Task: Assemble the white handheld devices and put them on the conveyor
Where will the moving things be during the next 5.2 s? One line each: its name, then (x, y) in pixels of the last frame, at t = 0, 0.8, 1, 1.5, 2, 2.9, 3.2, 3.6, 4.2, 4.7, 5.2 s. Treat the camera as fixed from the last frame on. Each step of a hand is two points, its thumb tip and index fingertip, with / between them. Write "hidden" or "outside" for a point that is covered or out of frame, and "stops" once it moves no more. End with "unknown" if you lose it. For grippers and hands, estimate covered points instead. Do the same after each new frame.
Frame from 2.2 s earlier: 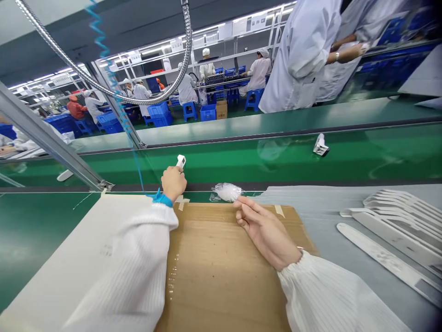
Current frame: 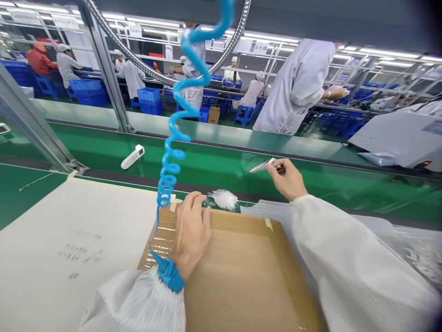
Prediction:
white thermometer body with green circuit board: (264, 166) (230, 216) (213, 203) (220, 207) (200, 197) (219, 205) (196, 198) (219, 191) (270, 222) (274, 230) (264, 237)
white plastic front cover with window: (347, 274) (347, 274) (347, 274) (347, 274) (313, 263) (242, 240) (220, 214) (238, 212) (254, 224) (262, 228) (240, 236)
left hand: (206, 207)/(208, 200) (224, 218)/(228, 214) (212, 207)/(214, 203) (219, 210)/(222, 213) (201, 193)/(202, 200) (230, 214)/(216, 199) (209, 201)/(200, 202) (200, 193)/(200, 186) (235, 225)/(236, 209) (243, 234)/(241, 217) (251, 235)/(246, 213)
right hand: (267, 165)/(270, 170) (247, 217)/(250, 224) (237, 207)/(237, 211) (248, 206)/(248, 216) (239, 206)/(238, 201) (240, 238)/(227, 232) (233, 228)/(231, 207) (251, 213)/(241, 204) (259, 211)/(242, 205) (267, 202)/(252, 215) (248, 215)/(239, 216)

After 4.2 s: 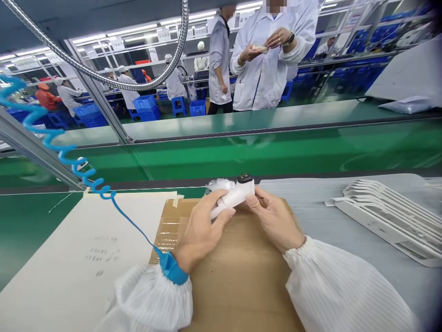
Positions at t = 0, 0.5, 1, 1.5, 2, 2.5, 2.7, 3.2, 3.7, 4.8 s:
white thermometer body with green circuit board: hidden hidden hidden hidden (170, 178) (156, 163) (93, 167) stops
white plastic front cover with window: (236, 203) (245, 206) (208, 215) (214, 206) (171, 177) (156, 163) (93, 167) stops
left hand: (230, 209)/(230, 194) (239, 216)/(237, 200) (245, 214)/(239, 195) (218, 198)/(223, 221) (182, 185)/(181, 180) (163, 177)/(161, 172) (174, 183)/(176, 182) (202, 203)/(204, 202) stops
right hand: (247, 191)/(234, 189) (258, 181)/(245, 196) (238, 196)/(231, 199) (249, 185)/(237, 189) (243, 190)/(233, 188) (238, 194)/(232, 192) (235, 198)/(232, 196) (233, 200)/(233, 199) (232, 209)/(236, 196) (232, 208)/(234, 197)

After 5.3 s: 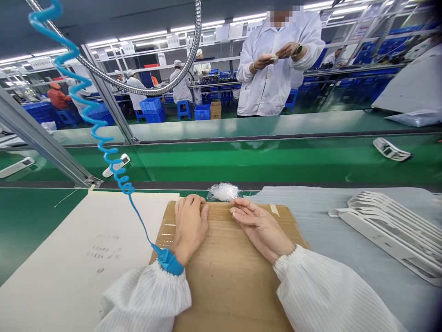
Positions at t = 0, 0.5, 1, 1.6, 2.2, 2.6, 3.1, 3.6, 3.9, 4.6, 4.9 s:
left hand: (204, 206)/(206, 204) (204, 206)/(205, 203) (201, 205)/(197, 191) stops

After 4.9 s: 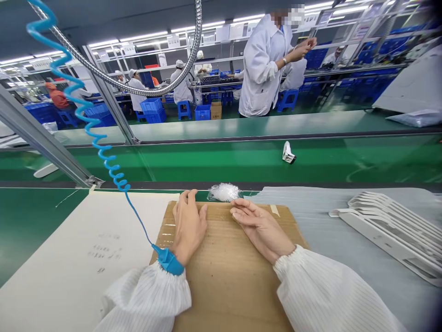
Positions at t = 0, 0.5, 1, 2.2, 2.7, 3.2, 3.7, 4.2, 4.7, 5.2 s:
white thermometer body with green circuit board: (288, 153) (288, 153) (288, 153) (237, 198) (228, 212) (191, 190) (194, 194) (197, 193) (208, 197) (197, 190)
white plastic front cover with window: hidden hidden hidden hidden hidden hidden (369, 235) (376, 256) (236, 228) (224, 203)
left hand: (201, 205)/(197, 191) (201, 205)/(198, 191) (201, 206)/(197, 192) (227, 210)/(227, 197) (224, 216)/(231, 210) (199, 192)/(204, 200) (204, 192)/(208, 200) (207, 191)/(209, 198) (227, 203)/(216, 202) (202, 190)/(204, 197)
right hand: (234, 212)/(236, 202) (234, 212)/(236, 202) (237, 210)/(238, 201) (256, 175)/(250, 170) (239, 201)/(242, 207) (234, 187)/(233, 187) (382, 243)/(385, 253) (384, 255)/(399, 268) (247, 222)/(245, 223) (238, 207)/(236, 193)

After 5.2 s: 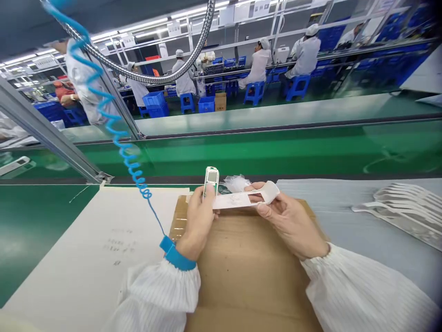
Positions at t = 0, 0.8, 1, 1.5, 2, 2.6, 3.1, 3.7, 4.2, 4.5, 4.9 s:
white thermometer body with green circuit board: (211, 184) (281, 217) (293, 220) (258, 212) (275, 203) (179, 168) (172, 157) (139, 168) stops
white plastic front cover with window: (243, 197) (289, 226) (303, 230) hidden hidden (179, 168) (172, 157) (104, 165) stops
left hand: (215, 184)/(215, 191) (278, 238)/(265, 209) (278, 236)/(263, 213) (260, 212)/(258, 197) (239, 203)/(245, 208) (184, 178)/(183, 176) (183, 169)/(182, 168) (212, 196)/(213, 189) stops
right hand: (255, 202)/(251, 187) (293, 181)/(272, 196) (289, 180)/(279, 201) (255, 193)/(247, 198) (276, 181)/(261, 189) (254, 192)/(247, 187) (252, 196)/(246, 189) (249, 212)/(247, 191) (249, 212)/(248, 191) (248, 210)/(248, 191) (249, 207)/(247, 189)

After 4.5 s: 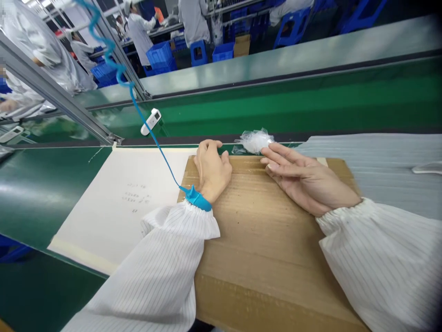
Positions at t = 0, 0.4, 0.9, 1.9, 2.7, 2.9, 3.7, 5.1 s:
left hand: (223, 154)/(224, 147) (222, 155)/(223, 147) (223, 155)/(224, 147) (233, 155)/(237, 145) (229, 157)/(232, 153) stops

